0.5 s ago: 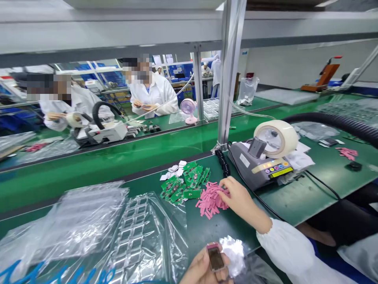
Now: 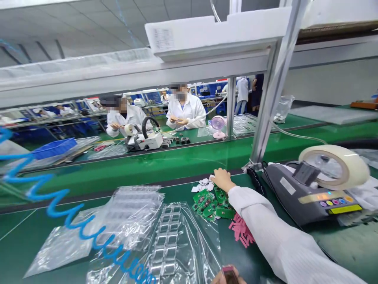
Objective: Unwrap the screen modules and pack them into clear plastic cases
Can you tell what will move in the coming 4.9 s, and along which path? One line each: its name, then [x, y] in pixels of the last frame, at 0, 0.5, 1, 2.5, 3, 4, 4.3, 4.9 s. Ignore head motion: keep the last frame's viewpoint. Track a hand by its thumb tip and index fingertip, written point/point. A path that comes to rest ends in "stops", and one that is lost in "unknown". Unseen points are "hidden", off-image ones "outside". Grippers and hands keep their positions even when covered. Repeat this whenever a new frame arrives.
pink rubber connector strip: hidden hidden [271, 278] [291, 280] outside hidden hidden hidden
small white square pad: hidden [235, 226] outside outside outside outside outside outside
right hand: [210, 177]/[212, 173] [234, 221]/[236, 224] [282, 272]/[267, 260] [319, 283]/[292, 273] outside outside outside outside

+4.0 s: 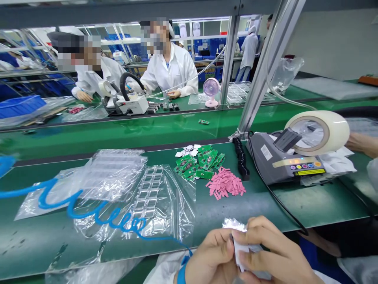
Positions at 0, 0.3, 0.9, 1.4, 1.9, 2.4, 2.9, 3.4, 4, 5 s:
dark screen module in a clear case: [234, 248] [236, 246] [272, 237] [252, 225] [253, 233] [244, 228] [235, 229] [179, 210] [204, 221] [213, 225]
small white square pad: [242, 254] [241, 255] [262, 249] hidden hidden hidden hidden hidden hidden hidden
green circuit board: hidden hidden hidden hidden hidden hidden hidden [200, 174] [203, 233] [212, 234]
left hand: [238, 241]/[251, 251] [239, 241]/[249, 246] [254, 240]/[258, 234] [252, 227]/[248, 224] [248, 227]/[252, 229] [238, 224]/[237, 234] [225, 228]/[218, 234] [176, 208]/[178, 211] [212, 244]/[193, 194] [224, 246]/[201, 202]
right hand: [240, 269]/[235, 269] [241, 268]/[229, 256] [279, 259]/[252, 233] [306, 191]/[294, 190] [309, 213]/[309, 222] [255, 225]/[260, 242] [222, 240]/[228, 226] [204, 175]/[205, 180] [226, 239]/[212, 234] [235, 243]/[222, 238]

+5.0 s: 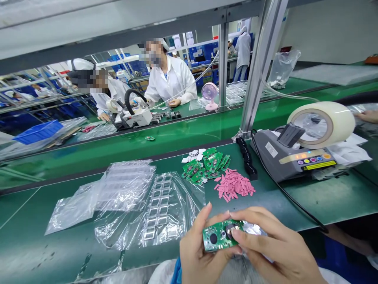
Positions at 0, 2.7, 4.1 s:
green circuit board: [223, 236] [163, 136] [163, 136]
left hand: [237, 247]/[210, 205] [163, 142]/[167, 146] [212, 210]/[214, 211]
right hand: [246, 242]/[232, 239] [249, 167]/[245, 167] [249, 175]/[255, 176]

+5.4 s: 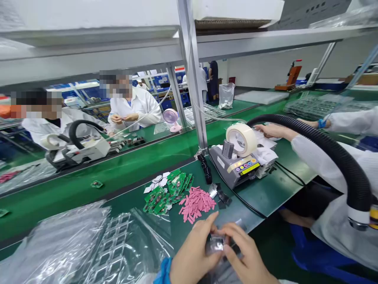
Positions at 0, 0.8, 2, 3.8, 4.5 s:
clear square plastic case: [216, 244] [231, 237] hidden outside outside
dark square screen module: hidden hidden hidden [160, 282] [180, 267]
left hand: [215, 252]/[218, 213] [228, 229]/[223, 215] [346, 224]/[352, 233] outside outside
right hand: [228, 243]/[220, 235] [241, 245]/[236, 230] unknown

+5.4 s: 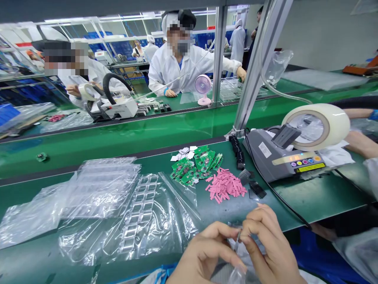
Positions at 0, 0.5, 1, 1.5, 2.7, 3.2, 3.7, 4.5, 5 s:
clear square plastic case: [238, 275] [245, 279] hidden hidden hidden hidden hidden [209, 242] [231, 262]
dark square screen module: [238, 240] [243, 245] [243, 245] [240, 238] [234, 236] [244, 251] [245, 251] [217, 215] [240, 243]
left hand: outside/[245, 270] outside/[253, 278] outside/[254, 279] outside/[246, 270] outside/[239, 266] outside/[248, 247] unknown
right hand: [245, 235]/[245, 244] [248, 236]/[250, 245] [250, 237]/[251, 244] [249, 235]/[245, 241] [247, 231]/[249, 240] [246, 230]/[247, 238] [245, 233]/[246, 242] [252, 235]/[255, 249] [236, 255]/[225, 231]

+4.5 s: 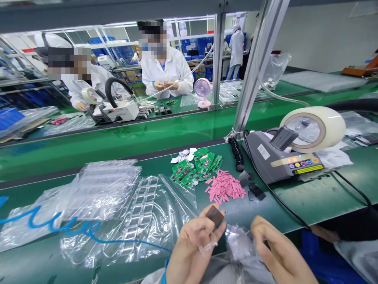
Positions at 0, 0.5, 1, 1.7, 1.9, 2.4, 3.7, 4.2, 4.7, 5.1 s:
clear square plastic case: [206, 244] [228, 263] [218, 266] outside outside outside [216, 257] [216, 253] [214, 237] [222, 247]
dark square screen module: [214, 217] [237, 244] [243, 238] [241, 248] [246, 253] [246, 249] [223, 226] [235, 236] [242, 249] [226, 243]
left hand: [197, 232]/[213, 230] [215, 245]/[230, 246] [205, 251]/[232, 257] outside outside outside [203, 246]/[224, 244] [201, 233]/[227, 245] [215, 256]/[214, 226] [234, 268]/[220, 246]
right hand: [250, 237]/[253, 251] [234, 257]/[222, 232] [259, 265]/[241, 224] [246, 237]/[250, 243] [249, 241]/[253, 250] [249, 242]/[252, 252] [257, 250]/[257, 259] [245, 246]/[234, 220] [247, 260]/[247, 239] [230, 253]/[239, 245]

